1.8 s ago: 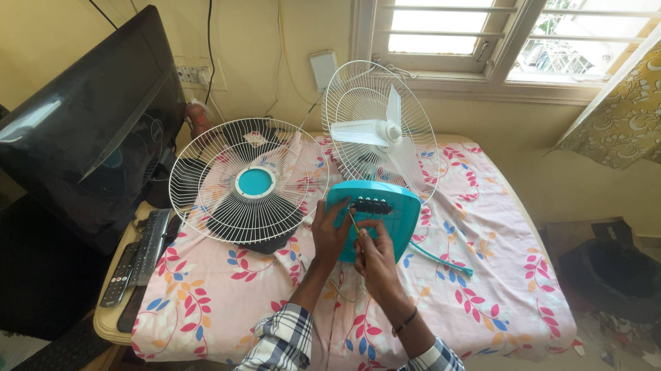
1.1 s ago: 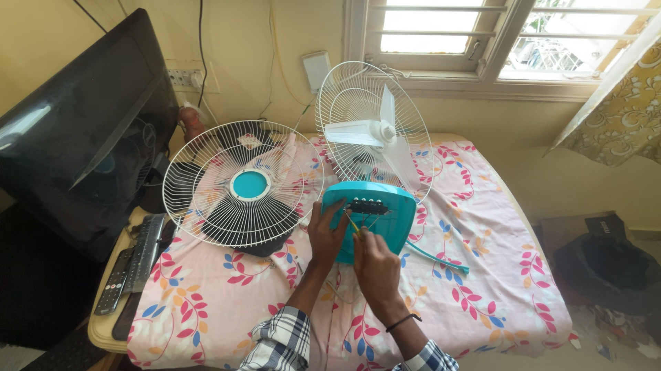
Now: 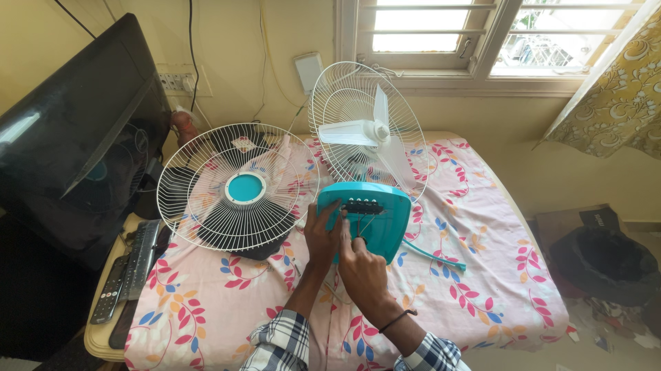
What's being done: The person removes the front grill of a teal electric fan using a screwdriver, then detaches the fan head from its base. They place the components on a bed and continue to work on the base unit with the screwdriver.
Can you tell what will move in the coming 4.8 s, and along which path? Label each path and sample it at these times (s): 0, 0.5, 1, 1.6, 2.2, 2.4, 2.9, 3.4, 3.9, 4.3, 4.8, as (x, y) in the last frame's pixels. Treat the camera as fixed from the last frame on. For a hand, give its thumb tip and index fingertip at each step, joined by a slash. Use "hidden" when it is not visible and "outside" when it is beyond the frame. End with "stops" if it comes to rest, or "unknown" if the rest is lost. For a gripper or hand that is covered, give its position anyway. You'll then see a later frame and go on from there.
yellow-handled screwdriver: (349, 237) (348, 230) (349, 229) (347, 227) (369, 239) (411, 235) (410, 230) (395, 227) (395, 225) (395, 225) (425, 256)
right hand: (350, 252)/(349, 225) (355, 250)/(352, 227) (348, 238)/(348, 227) (352, 247)/(350, 223) (364, 240)/(372, 231) (402, 231)/(409, 222) (398, 227)/(410, 225) (382, 217)/(379, 214) (382, 215)/(378, 215) (383, 219)/(382, 215) (419, 251)/(425, 249)

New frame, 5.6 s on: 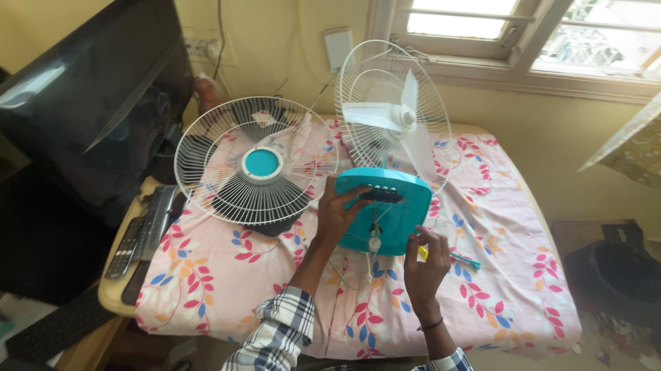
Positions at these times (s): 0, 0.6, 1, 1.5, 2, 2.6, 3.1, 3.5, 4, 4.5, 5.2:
yellow-handled screwdriver: (422, 251) (433, 264) stops
small metal screw: hidden hidden hidden hidden hidden (284, 234) (379, 194) (379, 189) (383, 191) (408, 202) (398, 204)
left hand: (371, 203)/(367, 186) (369, 204)/(365, 186) (357, 211)/(348, 189) (271, 247)/(271, 240) (281, 252)/(280, 245) (289, 236)/(286, 236) (380, 197)/(379, 190) (378, 194)/(377, 183) (379, 194)/(377, 177) (379, 201)/(374, 180) (367, 199)/(366, 189)
right hand: (413, 235)/(419, 229) (384, 198)/(430, 176) (387, 195)/(422, 183) (379, 196)/(414, 182) (380, 197)/(417, 186) (382, 198)/(420, 185) (386, 199)/(423, 186) (389, 201)/(430, 184) (386, 203)/(386, 188) (408, 206)/(410, 200) (397, 207)/(404, 203)

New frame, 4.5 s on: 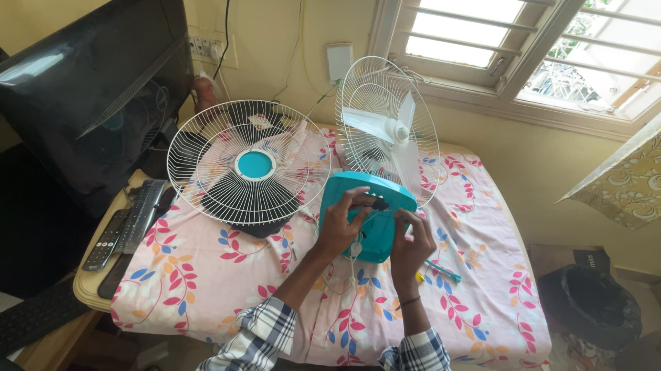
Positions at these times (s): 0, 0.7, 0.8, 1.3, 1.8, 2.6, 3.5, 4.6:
left hand: (370, 210)/(367, 189) (358, 207)/(358, 197) (351, 201)/(337, 184) (364, 208)/(343, 165) (364, 211)/(341, 189) stops

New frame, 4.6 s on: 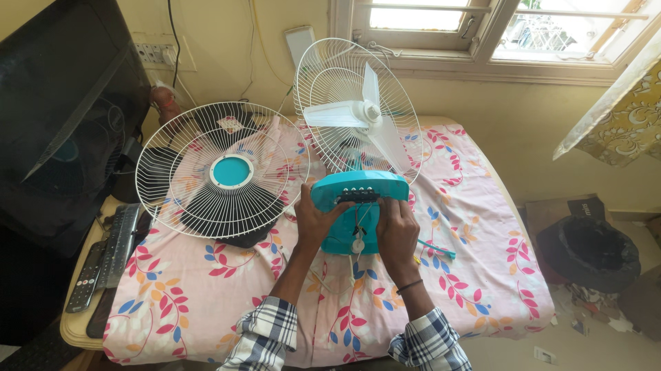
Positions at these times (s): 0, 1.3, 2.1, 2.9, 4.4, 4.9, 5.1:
yellow-handled screwdriver: hidden hidden hidden (415, 249) (393, 237) stops
left hand: (353, 203)/(324, 185) (352, 204)/(324, 186) (352, 203)/(323, 186) (351, 203)/(319, 169) (351, 205)/(320, 180) stops
right hand: (381, 201)/(384, 201) (385, 210)/(383, 201) (383, 211)/(391, 209) (414, 251)/(418, 247) (396, 242)/(398, 228) stops

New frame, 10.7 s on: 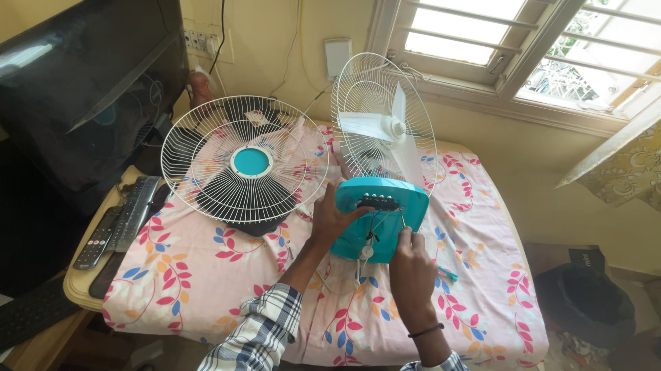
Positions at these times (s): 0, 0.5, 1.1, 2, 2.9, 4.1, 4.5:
yellow-handled screwdriver: (404, 227) (413, 240) (409, 229) (410, 229) (404, 224) (409, 239) (407, 231)
right hand: (403, 244)/(406, 231) (408, 241)/(414, 233) (410, 230)/(410, 228) (410, 231)/(411, 229) (405, 234)/(405, 226) (405, 241)/(412, 230) (406, 246)/(405, 231)

